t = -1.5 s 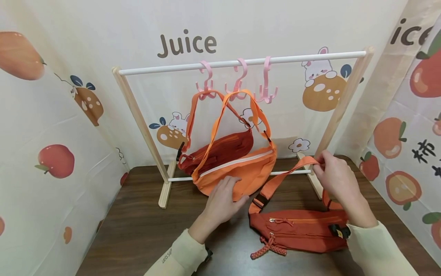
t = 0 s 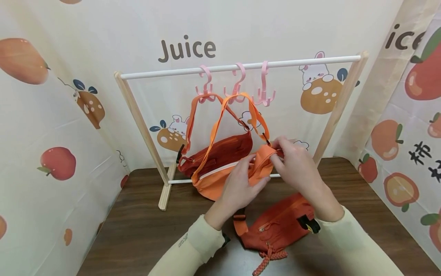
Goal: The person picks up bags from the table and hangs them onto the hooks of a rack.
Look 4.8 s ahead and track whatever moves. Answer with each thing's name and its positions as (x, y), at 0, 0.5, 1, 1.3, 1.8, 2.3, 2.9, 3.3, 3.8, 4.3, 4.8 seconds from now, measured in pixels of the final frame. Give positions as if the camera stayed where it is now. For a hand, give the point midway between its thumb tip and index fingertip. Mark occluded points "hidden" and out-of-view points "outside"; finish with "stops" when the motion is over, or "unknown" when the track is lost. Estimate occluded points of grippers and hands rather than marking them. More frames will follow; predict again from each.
rust-red waist bag with braided zipper pulls: (280, 223) (277, 222) (277, 219) (273, 209) (270, 191) (273, 172) (271, 165) (271, 167) (267, 172) (265, 179) (265, 181)
left hand: (263, 166) (252, 156) (258, 154) (258, 148) (255, 129) (257, 105) (255, 102) (256, 104) (256, 113) (258, 122) (257, 132)
right hand: (274, 151) (270, 148) (285, 140) (291, 134) (302, 105) (295, 76) (284, 72) (284, 76) (285, 89) (282, 101) (279, 113)

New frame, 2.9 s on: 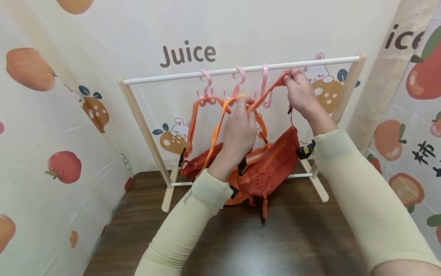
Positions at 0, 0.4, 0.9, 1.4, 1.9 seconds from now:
rust-red waist bag with braided zipper pulls: (270, 166) (271, 168) (267, 174) (266, 180) (266, 182)
left hand: (254, 104) (256, 106) (256, 115) (259, 124) (258, 134)
right hand: (283, 74) (284, 78) (285, 91) (282, 102) (280, 115)

